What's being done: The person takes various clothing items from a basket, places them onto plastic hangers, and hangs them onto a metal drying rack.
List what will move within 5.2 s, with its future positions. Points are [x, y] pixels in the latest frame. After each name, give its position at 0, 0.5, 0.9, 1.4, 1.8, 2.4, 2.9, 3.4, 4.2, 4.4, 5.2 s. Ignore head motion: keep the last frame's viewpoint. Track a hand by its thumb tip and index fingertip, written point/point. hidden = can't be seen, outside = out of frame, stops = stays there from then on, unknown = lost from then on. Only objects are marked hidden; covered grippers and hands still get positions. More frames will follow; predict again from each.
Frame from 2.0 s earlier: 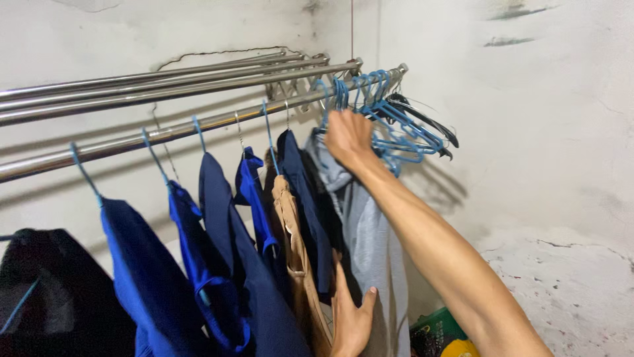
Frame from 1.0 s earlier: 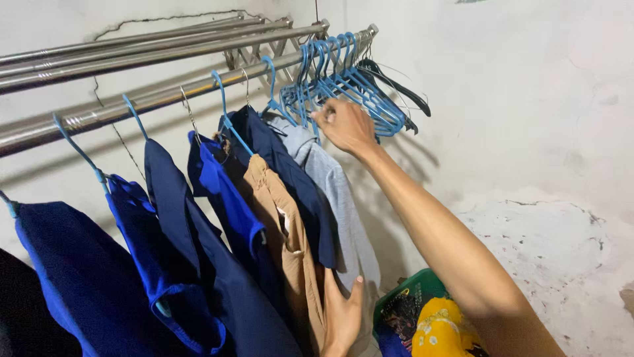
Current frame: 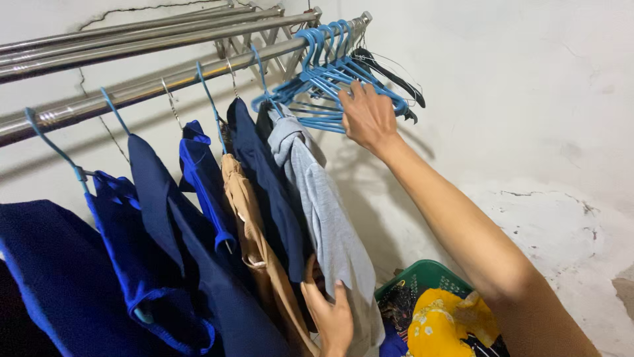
blue plastic hanger: [342, 87] [333, 80] [326, 80] [362, 104] [463, 264] outside outside outside outside outside outside
yellow floral garment: [448, 324] [448, 324] [448, 324] [448, 324] [448, 324] [448, 324] [448, 313] [478, 320] outside outside outside
left hand: [337, 283]/[312, 261] [365, 314]/[359, 283] [371, 327]/[377, 309] [384, 327]/[390, 314] [436, 292]/[416, 262] outside outside/[437, 328] [479, 352]/[465, 334] [473, 336]/[472, 344] [476, 334]/[471, 336] [488, 342]/[482, 356]
right hand: [347, 114]/[345, 97] [349, 108]/[358, 96] [346, 101]/[344, 91] [416, 150]/[419, 141] [497, 332]/[504, 327] outside outside outside outside outside outside

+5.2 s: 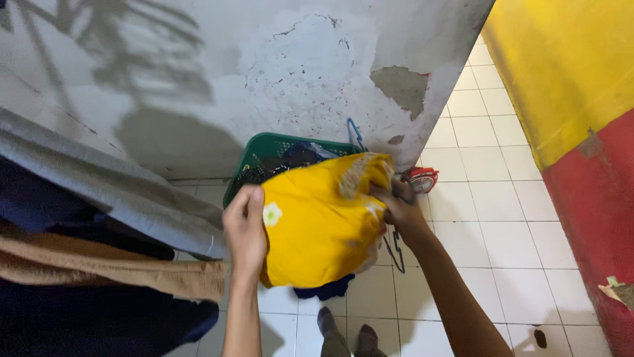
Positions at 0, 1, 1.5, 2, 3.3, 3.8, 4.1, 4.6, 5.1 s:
blue plastic hanger: [380, 193] [404, 198] [361, 203] [385, 200] [356, 207] [348, 204] [369, 203] [385, 206] [392, 234]
yellow floral garment: [319, 220] [327, 234] [331, 250] [345, 244] [317, 257] [347, 263] [352, 257] [341, 251] [331, 250]
left hand: [257, 192]/[266, 204] [291, 193]/[296, 201] [321, 218]/[322, 212] [309, 234]/[314, 228] [274, 206]/[269, 218] [338, 247]/[334, 222] [320, 237]/[318, 222] [291, 226]/[283, 216] [293, 208]/[294, 193]
right hand: [376, 191]/[379, 178] [385, 195]/[391, 202] [350, 211]/[355, 207] [383, 212]/[387, 208] [354, 227]/[365, 217] [344, 220]/[351, 220] [360, 214]/[360, 212] [375, 216]/[378, 218] [387, 238]/[394, 242]

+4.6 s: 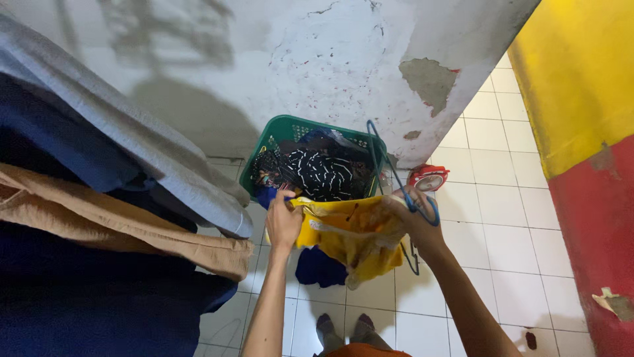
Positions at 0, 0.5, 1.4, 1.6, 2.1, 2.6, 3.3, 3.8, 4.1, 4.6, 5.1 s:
blue plastic hanger: [398, 193] [399, 223] [357, 192] [337, 212] [367, 229] [369, 208] [376, 198] [383, 205] [387, 203] [389, 212] [388, 211]
yellow floral garment: [349, 234] [340, 233] [327, 233] [316, 228] [342, 236] [365, 238] [366, 229] [370, 234] [364, 231] [369, 235] [368, 239]
left hand: [297, 207]/[290, 196] [304, 187]/[306, 173] [313, 179]/[320, 167] [283, 167]/[288, 158] [297, 183]/[299, 172] [333, 199]/[334, 188] [403, 269]/[398, 262] [318, 193]/[307, 164] [322, 202]/[317, 192] [301, 193]/[302, 190] [312, 210]/[312, 195]
right hand: [387, 202]/[390, 205] [393, 227]/[400, 231] [383, 210]/[368, 225] [364, 226]/[359, 242] [374, 235]/[377, 242] [370, 206]/[372, 215] [373, 183]/[366, 188] [371, 193]/[372, 201] [383, 191]/[383, 196] [383, 208]/[388, 217] [387, 201]/[389, 213]

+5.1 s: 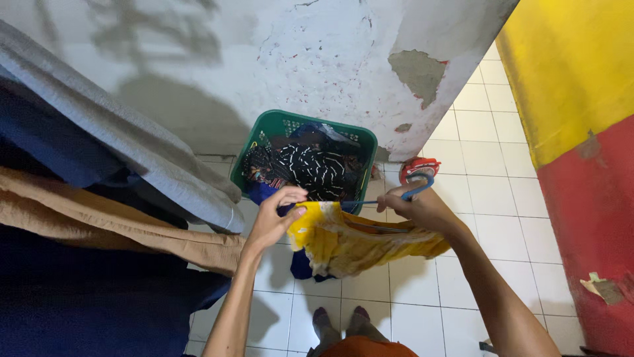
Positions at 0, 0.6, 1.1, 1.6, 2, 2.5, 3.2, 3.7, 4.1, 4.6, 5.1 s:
blue plastic hanger: [381, 210] [375, 227] [376, 228] [375, 228] [376, 221] [372, 218] [374, 215] [361, 223] [362, 225] [348, 218] [346, 203]
yellow floral garment: [362, 238] [367, 254] [369, 252] [363, 252] [361, 241] [366, 241] [351, 242] [339, 249] [332, 255] [341, 248] [349, 229]
left hand: [305, 210]/[305, 195] [318, 240]/[325, 240] [321, 222]/[318, 221] [318, 244]/[324, 243] [304, 206]/[302, 207] [317, 239]/[317, 207] [277, 218]/[287, 213] [276, 222]/[284, 229] [281, 231]/[273, 241] [287, 239]/[275, 235] [293, 242]/[290, 234]
right hand: [381, 200]/[383, 212] [369, 219]/[372, 223] [366, 226]/[371, 225] [366, 225]/[369, 225] [367, 215]/[374, 217] [366, 210]/[370, 213] [377, 209]/[377, 214] [362, 219]/[365, 224] [364, 219]/[366, 226] [349, 214]/[352, 220] [346, 196]/[356, 200]

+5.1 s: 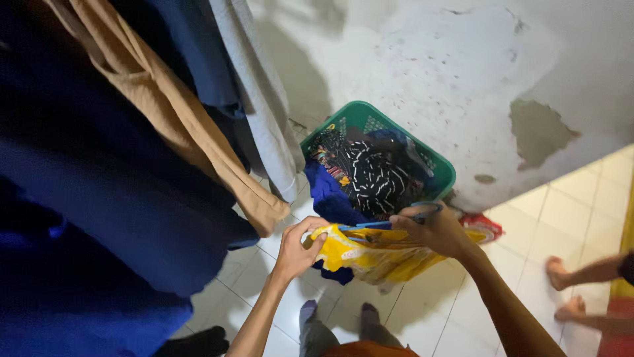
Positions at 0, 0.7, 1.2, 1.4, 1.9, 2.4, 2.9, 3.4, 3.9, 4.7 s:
blue plastic hanger: [391, 227] [418, 218] [427, 216] [432, 217] [418, 213] [397, 214] [393, 217] [402, 207] [406, 207] [386, 211]
yellow floral garment: [381, 253] [412, 241] [427, 243] [428, 245] [423, 248] [412, 242] [400, 243] [404, 232] [411, 231] [406, 234]
left hand: [324, 234]/[325, 226] [360, 241]/[358, 236] [376, 240]/[368, 223] [380, 237]/[381, 227] [385, 225]/[388, 228] [381, 212]/[379, 208] [379, 215]/[379, 211] [387, 206]/[389, 198] [398, 203]/[397, 196] [369, 211]/[367, 206]
right hand: [395, 221]/[402, 229] [416, 213]/[417, 214] [421, 212]/[426, 215] [427, 212]/[433, 217] [446, 219]/[439, 199] [453, 216]/[450, 204] [436, 218]/[441, 211] [449, 195]/[449, 194] [473, 197]/[475, 195] [477, 203]/[480, 198]

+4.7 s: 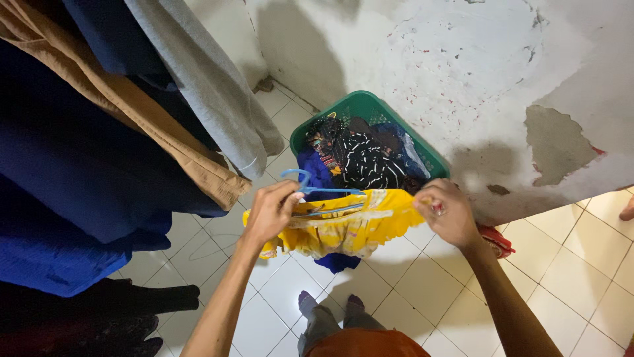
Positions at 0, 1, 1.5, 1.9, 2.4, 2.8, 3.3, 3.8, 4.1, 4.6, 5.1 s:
blue plastic hanger: [317, 197] [319, 198] [326, 204] [330, 197] [330, 195] [327, 184] [330, 185] [344, 187] [344, 190] [351, 197] [351, 196]
left hand: [300, 195]/[300, 190] [306, 196]/[308, 190] [316, 199]/[319, 192] [321, 191]/[322, 185] [322, 193]/[324, 187] [319, 180]/[321, 173] [320, 179]/[324, 173] [335, 180]/[336, 179] [337, 182]/[338, 180] [342, 189]/[346, 183] [340, 189]/[345, 183]
right hand: [417, 202]/[420, 196] [373, 221]/[376, 219] [378, 210]/[373, 213] [382, 194]/[385, 194] [386, 210]/[387, 212] [389, 188]/[390, 181] [408, 196]/[408, 182] [394, 195]/[396, 190] [392, 198]/[399, 195] [383, 203]/[390, 197] [392, 200]/[390, 192]

